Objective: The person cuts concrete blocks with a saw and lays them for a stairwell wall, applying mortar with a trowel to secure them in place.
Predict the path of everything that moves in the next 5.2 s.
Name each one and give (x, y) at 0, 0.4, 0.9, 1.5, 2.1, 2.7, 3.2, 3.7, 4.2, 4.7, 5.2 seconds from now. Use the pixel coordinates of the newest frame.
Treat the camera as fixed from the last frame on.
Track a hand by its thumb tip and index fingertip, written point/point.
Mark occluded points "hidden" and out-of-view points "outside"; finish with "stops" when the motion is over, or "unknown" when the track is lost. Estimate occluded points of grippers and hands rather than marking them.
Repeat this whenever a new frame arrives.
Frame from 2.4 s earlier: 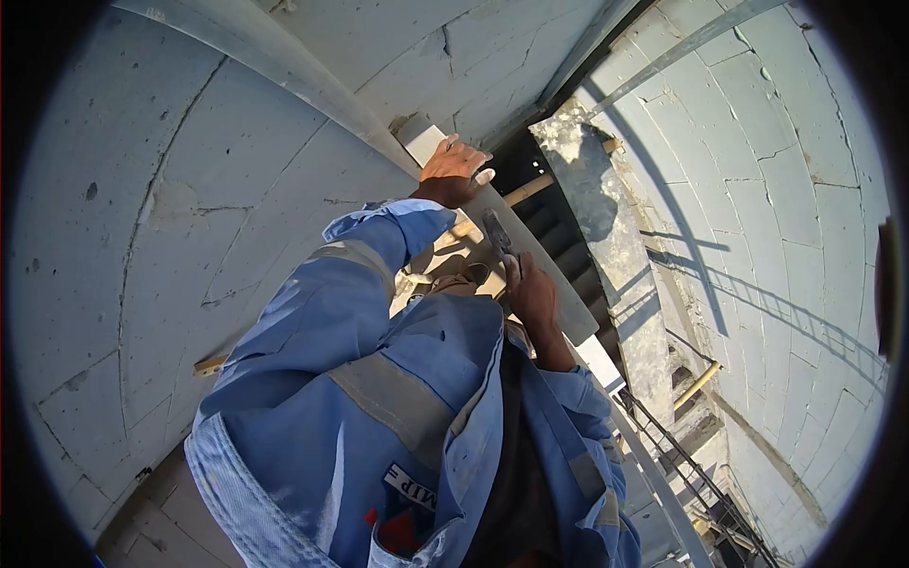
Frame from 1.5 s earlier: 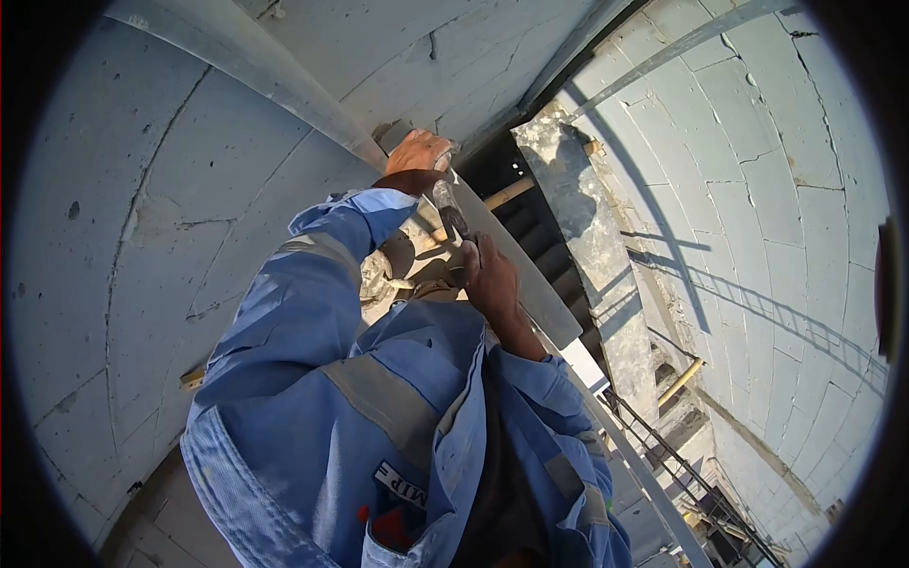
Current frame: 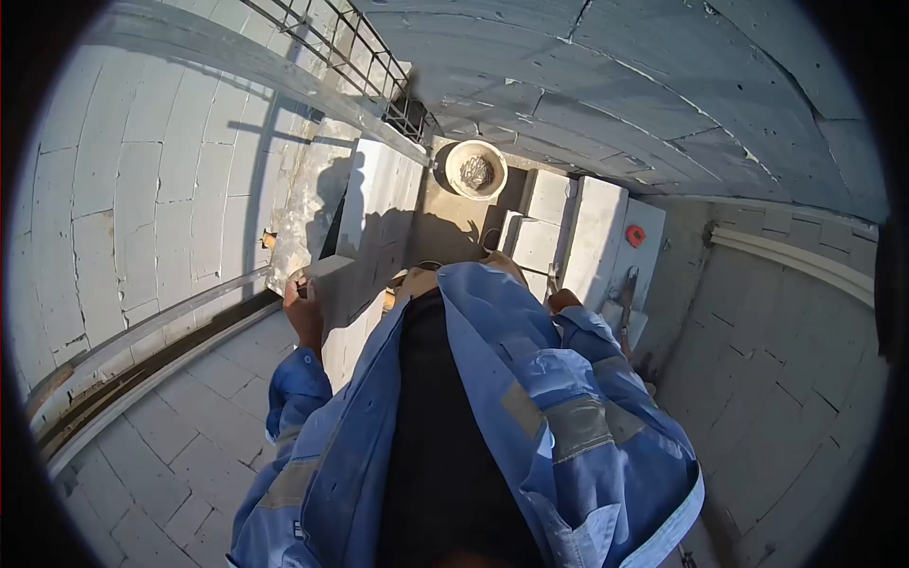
claw hammer: (552, 281) (535, 294) (555, 289) (576, 273) (568, 273) stops
left hand: (315, 281)/(304, 273) (366, 248)/(354, 231) (409, 218)/(406, 195) (394, 169)/(389, 161) (460, 164)/(446, 158) (469, 181)/(459, 174) (486, 224)/(476, 219) (486, 229)/(475, 219) (579, 200)/(572, 192) (520, 204)/(519, 189) (533, 197)/(525, 189)
right hand: (547, 302)/(552, 305) (533, 318)/(534, 318) (557, 307)/(555, 311) (564, 300)/(562, 300) (522, 307)/(519, 308) (523, 324)/(516, 326) (539, 368)/(532, 369) (523, 366)/(517, 367) (491, 372)/(485, 370) (509, 389)/(504, 390) (564, 392)/(557, 392)

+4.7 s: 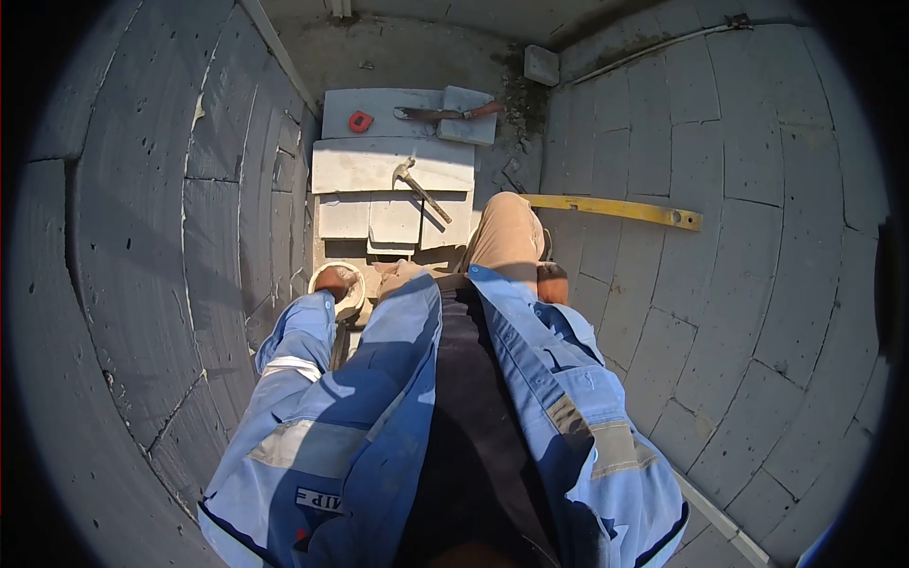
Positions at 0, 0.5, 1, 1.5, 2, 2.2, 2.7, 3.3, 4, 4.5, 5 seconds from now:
hand saw with wooden handle: (447, 115) (447, 115) (447, 115) (469, 81) (480, 88) (488, 101) (493, 84) (465, 97) (467, 101) (465, 102) (471, 97)
small square concrete block: (469, 116) (469, 116) (469, 116) (463, 116) (458, 99) (472, 73) (488, 74) stops
left hand: (354, 278)/(341, 276) (344, 271)/(339, 277) (466, 168)/(453, 178) (452, 126)/(453, 143) (463, 114)/(432, 109) (469, 100)/(451, 74) (484, 94)/(471, 72) stops
right hand: (538, 266)/(540, 267) (539, 202)/(539, 208) (467, 107)/(467, 96) (474, 96)/(481, 92) (481, 100)/(485, 109) (490, 111)/(492, 116) (516, 95)/(514, 105) (491, 102)/(490, 111) stops

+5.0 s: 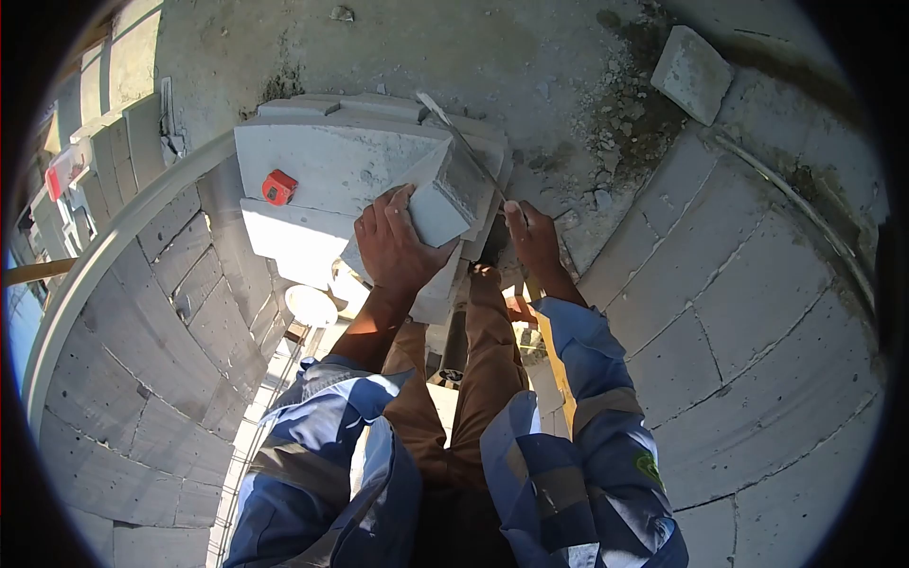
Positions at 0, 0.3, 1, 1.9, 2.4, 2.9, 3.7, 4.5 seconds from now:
hand saw with wooden handle: (476, 160) (438, 180) (476, 156) (464, 159) (456, 151) (464, 156) (483, 159) (485, 156)
small square concrete block: (442, 199) (436, 197) (466, 193) (459, 191) (463, 196) (460, 199) (414, 210) (369, 264)
right hand: (505, 210)/(509, 221) (489, 243)/(492, 241) (497, 211)/(505, 215) (501, 200)/(506, 207) (492, 190)/(495, 194) (495, 195)/(500, 197) (507, 200)/(508, 214) (507, 201)/(517, 217)

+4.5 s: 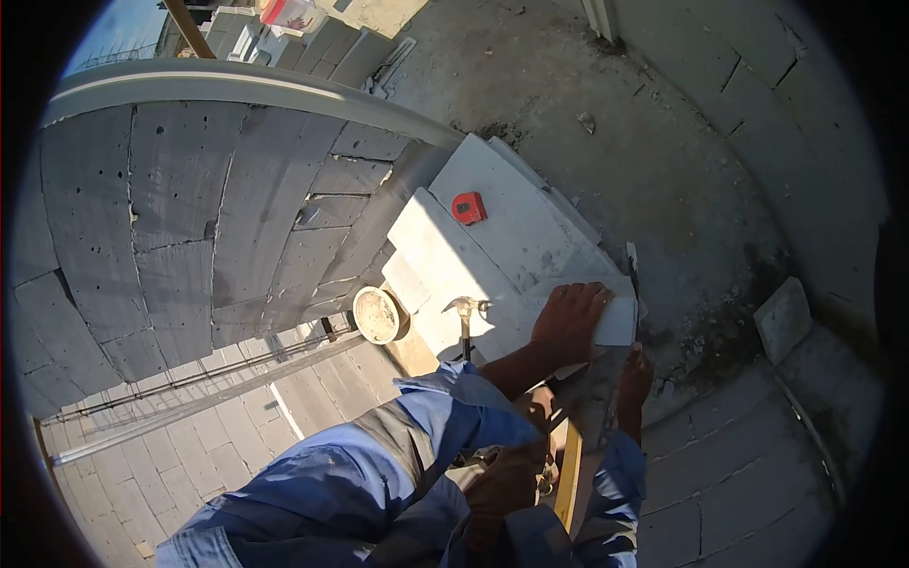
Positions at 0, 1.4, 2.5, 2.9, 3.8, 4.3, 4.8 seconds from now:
hand saw with wooden handle: (635, 305) (563, 326) (581, 306) stops
small square concrete block: (612, 318) (513, 341) (353, 387) (333, 388) (406, 394) (440, 402) (435, 408)
left hand: (606, 344)/(607, 292) (470, 331)/(498, 337) (355, 407)/(358, 397) (323, 397)/(327, 392) (382, 396)/(388, 390) (423, 406)/(418, 392) (421, 414)/(409, 395)
right hand: (636, 345)/(627, 362) (550, 382)/(553, 389) (359, 363)/(372, 346) (392, 371)/(406, 370) (503, 490)/(504, 494) (469, 464)/(476, 468) (469, 472)/(470, 475)

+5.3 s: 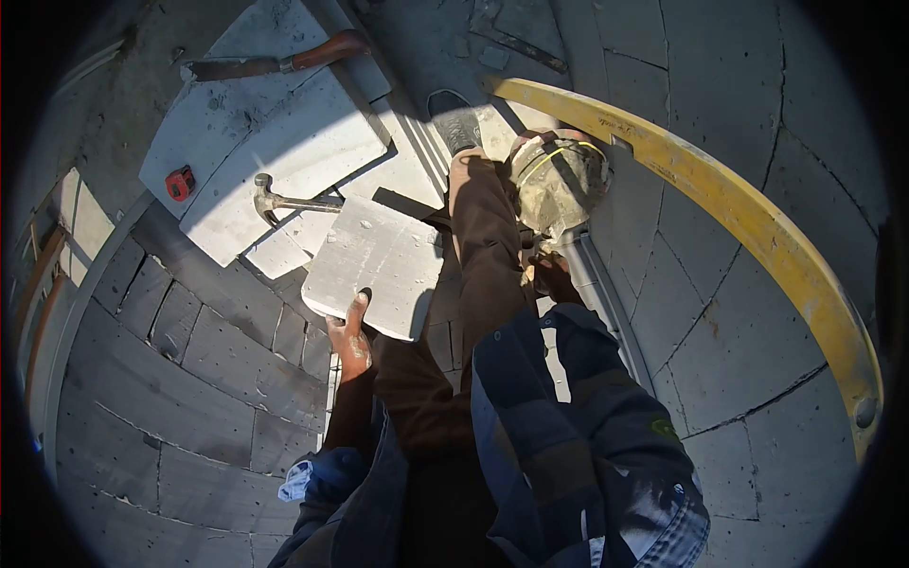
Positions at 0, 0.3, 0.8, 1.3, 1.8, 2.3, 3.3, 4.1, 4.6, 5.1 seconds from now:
small square concrete block: (374, 267) (384, 257) (381, 257) (474, 274) (512, 262) (526, 271) (503, 260) (505, 260) (488, 246) (472, 252)
mortar trowel: hidden hidden (542, 223) (560, 222) (576, 285) (563, 286) (577, 268) (577, 272) (538, 316) (570, 212)
left hand: (362, 296)/(346, 286) (369, 285)/(353, 275) (362, 293)/(343, 270) (454, 300)/(436, 270) (497, 260)/(490, 232) (514, 250)/(520, 250) (478, 247)/(488, 243) (481, 242)/(494, 245) (453, 231)/(472, 241) (430, 245)/(446, 241)
right hand: (530, 260)/(530, 265) (507, 255)/(506, 238) (509, 241)/(511, 247) (532, 255)/(528, 249) (543, 329)/(542, 316) (535, 329)/(549, 307) (541, 319)/(562, 302) (548, 328)/(561, 311) (530, 358)/(553, 347) (542, 244)/(539, 246)

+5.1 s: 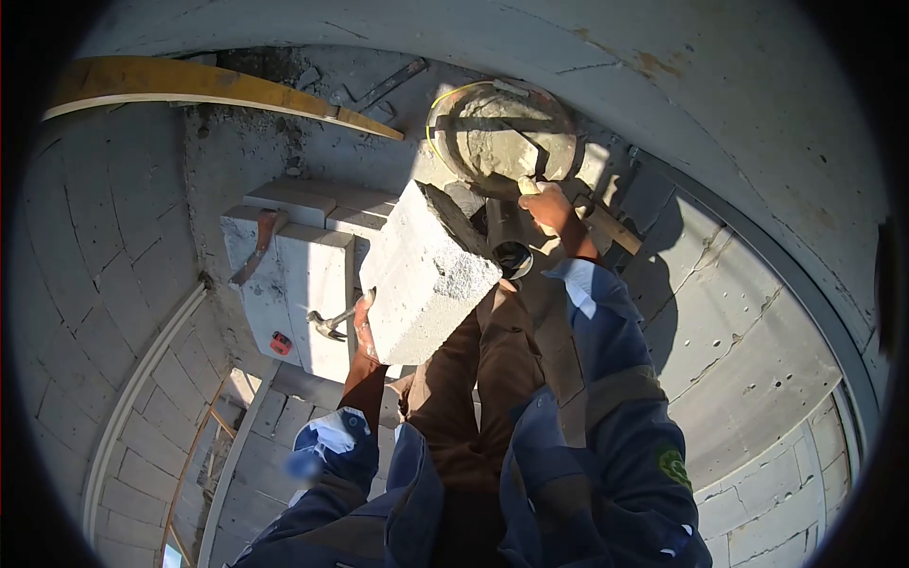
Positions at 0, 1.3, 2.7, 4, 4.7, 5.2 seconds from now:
small square concrete block: (426, 271) (474, 235) (449, 227) (409, 271) (445, 273) (445, 283)
mortar trowel: (517, 153) (557, 219) (496, 296) (500, 142) (519, 196) (506, 229)
left hand: (363, 294)/(398, 279) (417, 268)/(458, 248) (402, 262)/(437, 249) (361, 303)/(382, 278) (372, 292)/(408, 277) (372, 304)/(407, 283)
right hand: (520, 206)/(527, 209) (566, 299)/(581, 271) (527, 355)/(539, 327) (515, 206)/(511, 198) (546, 262)/(550, 235) (559, 306)/(564, 287)

